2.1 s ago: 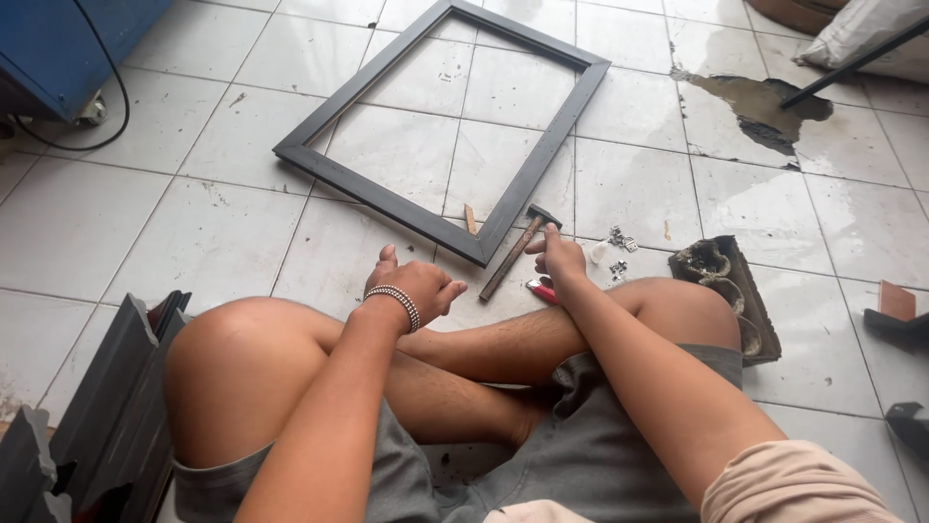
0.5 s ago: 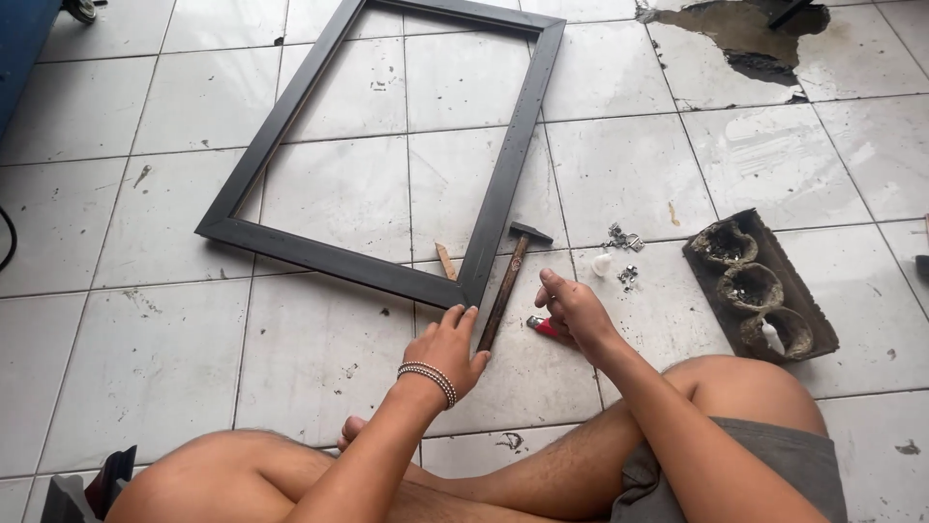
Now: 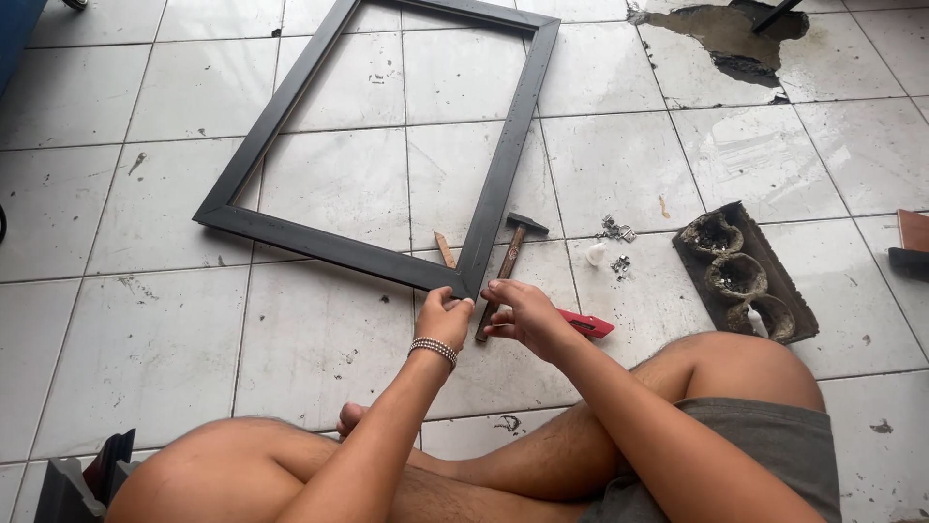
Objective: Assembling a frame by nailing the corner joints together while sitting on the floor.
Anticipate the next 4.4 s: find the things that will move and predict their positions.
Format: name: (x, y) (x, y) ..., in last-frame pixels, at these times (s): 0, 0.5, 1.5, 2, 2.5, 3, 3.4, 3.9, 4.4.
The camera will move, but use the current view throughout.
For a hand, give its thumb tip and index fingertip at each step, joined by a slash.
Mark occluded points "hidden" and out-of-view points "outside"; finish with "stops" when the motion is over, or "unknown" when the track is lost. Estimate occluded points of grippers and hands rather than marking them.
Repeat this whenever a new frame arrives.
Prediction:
dark gray picture frame: (389, 128) (383, 126) (416, 112) (450, 94) (407, 133) (369, 135) (354, 126) (364, 128) (364, 128)
left hand: (472, 305)/(451, 294) (427, 274)/(437, 288) (440, 260)/(457, 286) (295, 227)/(340, 237) (327, 196)/(349, 185) (350, 206)/(347, 206) (447, 273)/(426, 259) (454, 293)/(449, 303) (451, 318)/(459, 286)
right hand: (495, 284)/(493, 284) (482, 291)/(472, 277) (503, 146)/(501, 157) (503, 141)/(495, 147) (453, 202)/(451, 207) (559, 250)/(558, 259) (476, 271)/(485, 275) (621, 206)/(624, 238) (648, 259)/(649, 274)

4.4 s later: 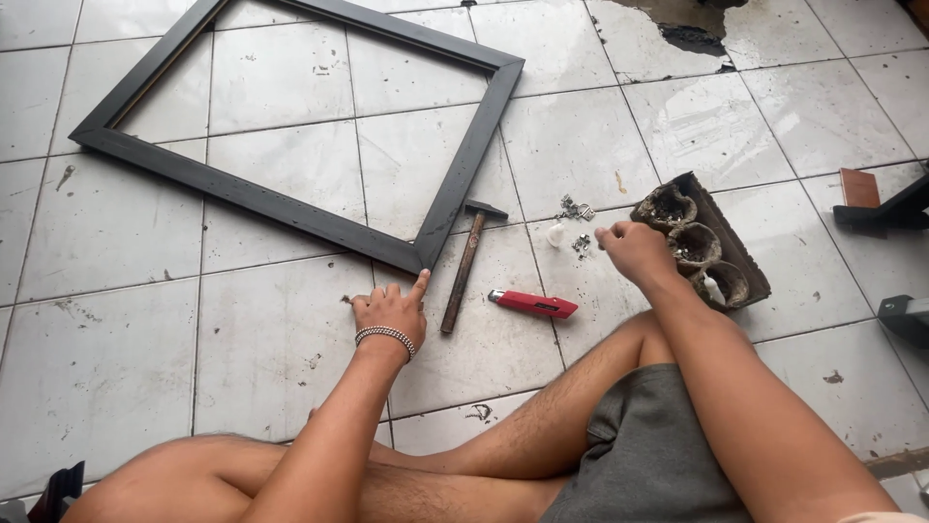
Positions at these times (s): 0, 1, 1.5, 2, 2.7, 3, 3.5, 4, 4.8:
small metal corner nail: hidden hidden hidden (581, 185) (426, 258) (419, 268) (428, 282) (418, 277) (422, 275)
left hand: (416, 305)/(423, 273) (350, 286)/(332, 303) (385, 337)/(369, 325) (413, 331)/(409, 308) (422, 336)/(416, 309) (423, 340)/(419, 312) (421, 339)/(417, 311) (423, 345)/(419, 318) (423, 345)/(418, 319)
right hand: (603, 231)/(606, 245) (592, 224)/(588, 223) (582, 216)/(579, 216) (582, 181)/(585, 176) (430, 255)/(416, 247) (418, 264)/(401, 244) (425, 273)/(417, 266) (418, 265)/(409, 263) (420, 267)/(407, 238)

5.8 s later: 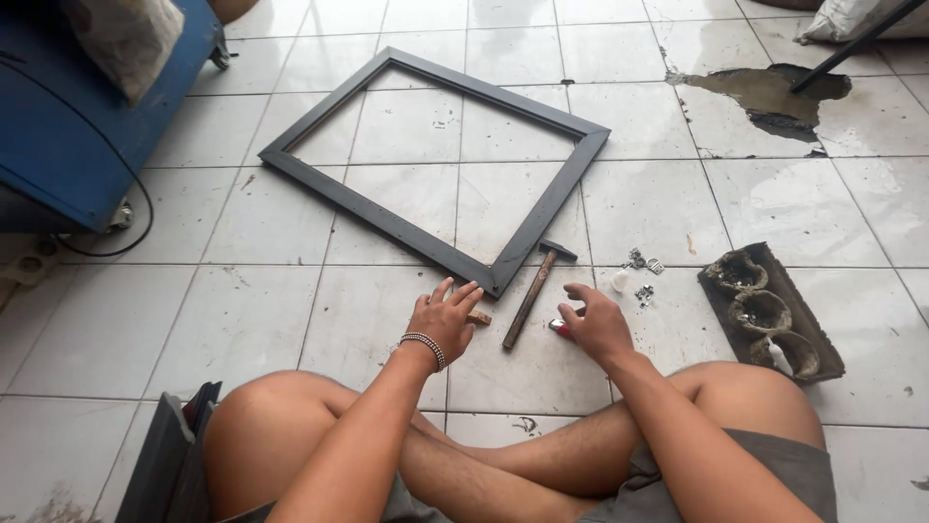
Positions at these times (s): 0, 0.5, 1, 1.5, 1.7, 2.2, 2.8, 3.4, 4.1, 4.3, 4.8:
wooden-handled hammer: (533, 292) (533, 292) (533, 292) (535, 291) (544, 300) (519, 291) (514, 305) (513, 309) (517, 295) (514, 300) (513, 307)
left hand: (467, 329)/(478, 294) (471, 355)/(483, 314) (477, 355)/(489, 315) (484, 355)/(494, 320) (489, 352)/(496, 318) (490, 350)/(494, 324) (495, 352)/(483, 345) (498, 362)/(483, 348) stops
right hand: (560, 306)/(567, 287) (567, 342)/(561, 328) (556, 333)/(548, 319) (509, 318)/(518, 317) (525, 321)/(538, 321) (526, 300)/(525, 288) (516, 317)/(511, 293) (515, 315)/(496, 284) (516, 309)/(502, 275) (514, 313)/(499, 279) (515, 314)/(507, 284)

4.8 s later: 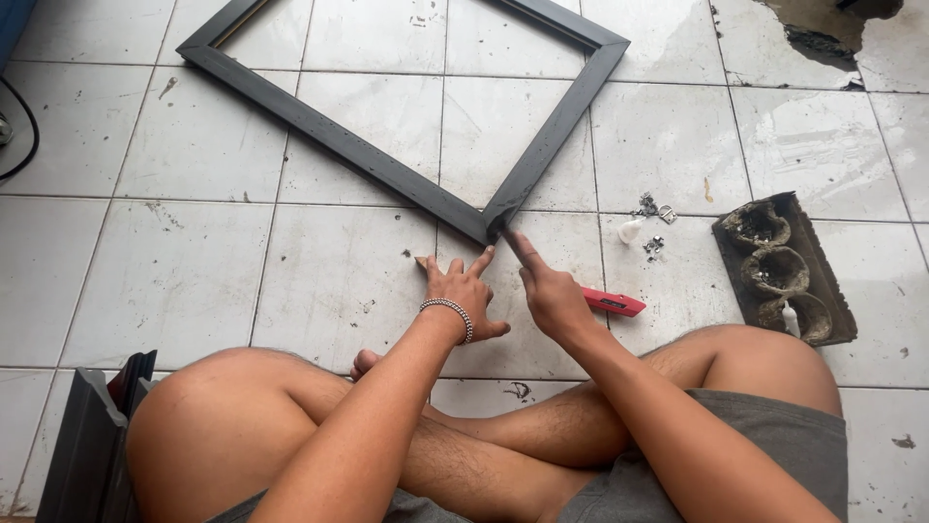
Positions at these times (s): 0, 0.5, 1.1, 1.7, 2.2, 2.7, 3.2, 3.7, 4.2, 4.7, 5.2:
wooden-handled hammer: (525, 259) (542, 296) stops
small wooden block: (424, 263) (424, 263) (514, 153) (475, 194) (483, 193) (478, 202) (477, 209) (477, 217) (479, 213) (471, 206) (471, 206)
left hand: (503, 323)/(484, 303) (446, 210)/(448, 219) (457, 241)/(455, 192) (462, 253)/(461, 210) (463, 260)/(460, 211) (457, 261)/(457, 215) (457, 264)/(457, 219) (456, 260)/(457, 216) (458, 258)/(457, 212) (472, 295)/(473, 237) (478, 310)/(484, 260)
right hand: (528, 268)/(520, 231) (518, 261)/(517, 243) (536, 171)/(531, 157) (482, 190)/(471, 198) (468, 187)/(493, 165) (496, 182)/(479, 191) (484, 187)/(468, 206) (479, 199)/(468, 217) (486, 198)/(470, 214) (633, 186)/(633, 178) (658, 268)/(654, 258)

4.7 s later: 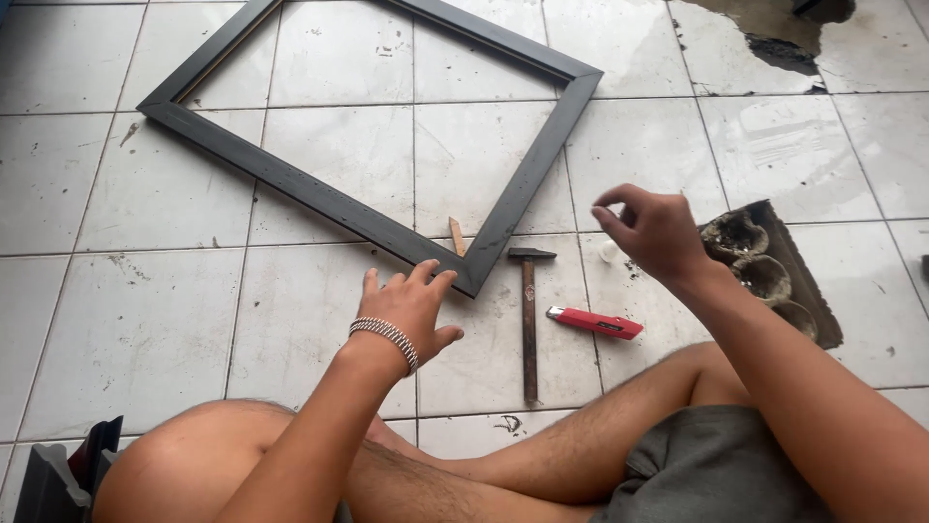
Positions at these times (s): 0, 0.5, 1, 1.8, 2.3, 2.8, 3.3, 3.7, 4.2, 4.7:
small metal corner nail: hidden hidden (623, 286) (460, 267) (448, 266) (446, 264) (450, 269) (450, 269) (447, 261) (455, 259)
left hand: (451, 334)/(447, 275) (458, 348)/(460, 295) (457, 358)/(462, 311) (466, 357)/(463, 318) (468, 361)/(460, 325) stops
right hand: (599, 213)/(598, 205) (632, 286)/(628, 276) (630, 291)/(630, 286) (469, 268)/(462, 260) (459, 268)/(455, 263) (451, 270)/(449, 261) (507, 321)/(532, 293) (525, 311)/(544, 294) (455, 268)/(454, 255) (462, 260)/(459, 253)

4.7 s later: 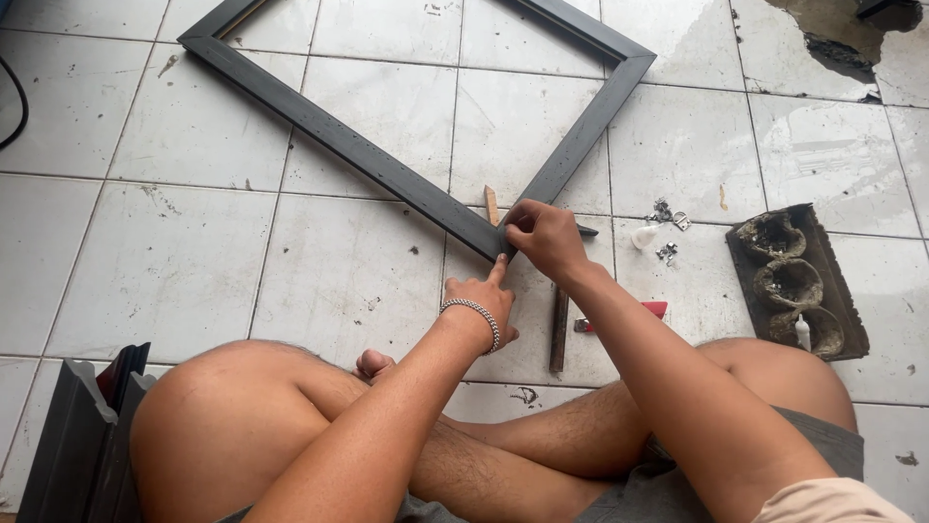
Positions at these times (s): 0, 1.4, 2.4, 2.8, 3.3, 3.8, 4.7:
wooden-handled hammer: (560, 302) (560, 302) (560, 302) (560, 302) (593, 261) (543, 248) (542, 249)
left hand: (509, 333)/(503, 299) (510, 334)/(501, 301) (510, 335)/(501, 302) (509, 335)/(504, 301) (510, 339)/(502, 306) (521, 352)/(499, 318) (523, 355)/(498, 320)
right hand: (512, 229)/(509, 221) (505, 236)/(501, 227) (506, 234)/(502, 225) (550, 288)/(569, 251) (586, 288)/(593, 252) (550, 279)/(535, 235) (545, 279)/(532, 233)

